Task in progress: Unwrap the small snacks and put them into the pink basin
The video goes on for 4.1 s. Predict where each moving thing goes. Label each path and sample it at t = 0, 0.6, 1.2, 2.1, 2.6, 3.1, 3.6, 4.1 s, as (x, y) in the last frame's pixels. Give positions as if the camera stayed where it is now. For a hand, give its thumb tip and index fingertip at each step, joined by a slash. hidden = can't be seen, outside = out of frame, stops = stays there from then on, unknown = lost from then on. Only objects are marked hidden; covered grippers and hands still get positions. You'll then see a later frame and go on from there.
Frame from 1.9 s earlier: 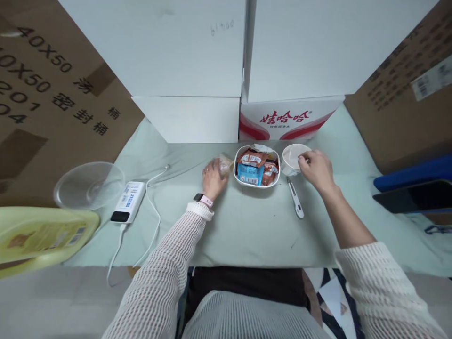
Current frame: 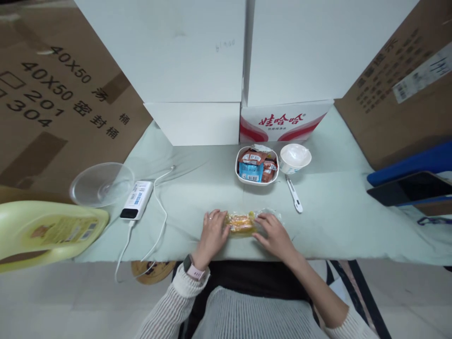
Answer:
yellow snack packet: (241, 223) (243, 223) (243, 223) (248, 219) (261, 170) (264, 175) (264, 202) (257, 206)
clear plastic wrap: (249, 221) (255, 237) (250, 244) (251, 241) (254, 227) stops
left hand: (228, 224)/(230, 212) (229, 256)/(232, 254) (225, 251)/(226, 256) (226, 214)/(239, 202) (231, 218)/(235, 205) (234, 252)/(242, 241) (239, 202)/(250, 203) (241, 206)/(242, 201)
right hand: (258, 230)/(255, 221) (270, 264)/(264, 260) (266, 213)/(262, 216) (251, 228)/(247, 215) (267, 178)/(266, 160) (268, 187)/(267, 169) (268, 203)/(271, 198) (267, 207)/(265, 206)

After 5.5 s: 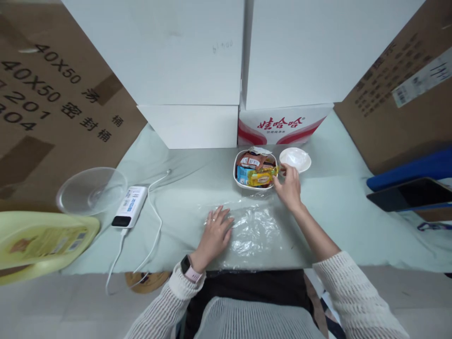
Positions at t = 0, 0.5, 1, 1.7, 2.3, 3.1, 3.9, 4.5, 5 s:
clear plastic wrap: (247, 234) (249, 236) (248, 244) (250, 247) (248, 219) (247, 220) (250, 224) (237, 237) (235, 232)
left hand: (229, 229)/(235, 221) (238, 231)/(242, 216) (220, 239)/(226, 229) (220, 269)/(228, 270) (219, 212)/(219, 216) (214, 214)/(219, 205) (245, 250)/(251, 230) (252, 268)/(262, 264) (224, 229)/(233, 228)
right hand: (275, 176)/(278, 165) (270, 195)/(263, 187) (286, 245)/(269, 235) (286, 266)/(279, 268) (275, 201)/(277, 206) (283, 208)/(287, 196) (294, 235)/(288, 231) (283, 295)/(267, 242) (255, 224)/(253, 218)

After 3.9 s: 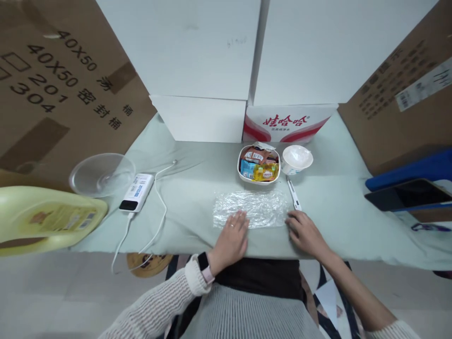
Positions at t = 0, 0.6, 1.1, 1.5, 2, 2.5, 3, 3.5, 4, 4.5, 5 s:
clear plastic wrap: (251, 209) (239, 219) (238, 215) (228, 212) (231, 214) (237, 217) (252, 226) (255, 219) (261, 223) (254, 231) (239, 240)
left hand: (244, 237)/(251, 220) (251, 252)/(260, 249) (226, 215)/(233, 216) (219, 211)/(209, 198) (233, 241)/(235, 218) (236, 240)/(245, 231) (236, 230)/(240, 234) (241, 231)/(248, 222) (248, 224)/(253, 224) (245, 226)/(247, 223) (243, 236)/(249, 230)
right hand: (291, 226)/(286, 223) (278, 277)/(266, 230) (255, 213)/(253, 208) (246, 208)/(244, 196) (246, 208)/(246, 196) (259, 248)/(256, 226) (268, 229)/(264, 229) (268, 229)/(265, 218) (269, 225)/(269, 209) (253, 230)/(251, 223) (253, 227)/(249, 218)

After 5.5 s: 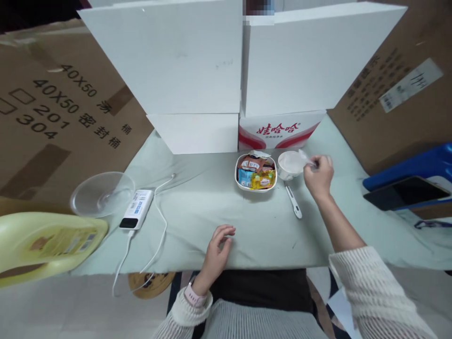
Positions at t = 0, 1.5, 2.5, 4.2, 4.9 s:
yellow snack packet: (263, 180) (262, 180) (336, 196) (329, 119) (329, 119)
clear plastic wrap: (304, 158) (345, 142) (345, 142) hidden hidden
white tub of snack packets: (256, 172) (256, 171) (327, 186) (325, 123) (325, 123)
white utility knife: (294, 202) (294, 202) (294, 202) (294, 202) (281, 189)
right hand: (308, 166)/(307, 162) (259, 191)/(258, 188) (330, 210)/(326, 210) unknown

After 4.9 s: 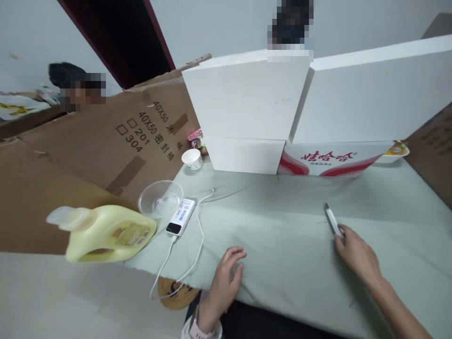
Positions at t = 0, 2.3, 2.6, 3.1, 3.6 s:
white utility knife: (333, 222) (333, 205) stops
white paper bowl: (192, 159) (273, 221) (300, 242) (346, 190) (344, 186)
pink plastic basin: (200, 148) (243, 190) (268, 199) stops
pile of assorted wrapped snacks: (198, 140) (242, 184) (268, 192) stops
white charging cable: (201, 231) (201, 231) (201, 231) (213, 236) (207, 203)
left hand: (241, 264)/(247, 256) (279, 210)/(274, 204) (292, 220)/(286, 225) (238, 243)/(244, 231) (207, 211)/(211, 202)
right hand: (337, 234)/(338, 226) (284, 212)/(283, 208) (314, 233)/(307, 235) (367, 192)/(370, 190) (287, 227)/(282, 219)

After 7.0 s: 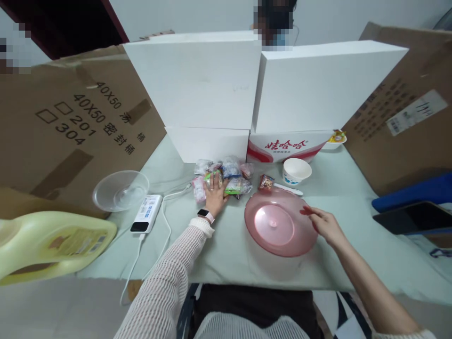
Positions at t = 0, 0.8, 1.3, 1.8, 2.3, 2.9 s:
white utility knife: (290, 189) (290, 189) (290, 189) (290, 189) (290, 189) (301, 198)
pink plastic basin: (280, 222) (270, 212) (269, 208) (276, 186) (278, 178) (278, 178)
small red-brown wrapped snack: (266, 183) (265, 180) (284, 177) (297, 163) (269, 209) (270, 213)
left hand: (229, 195)/(229, 180) (250, 218)/(246, 215) (252, 219)/(250, 217) (265, 201)/(262, 200) (247, 202)/(250, 199) (233, 193)/(241, 180)
right hand: (310, 215)/(301, 207) (263, 172)/(269, 172) (277, 171)/(281, 176) (298, 154)/(297, 162) (276, 212)/(276, 204) (298, 206)/(300, 199)

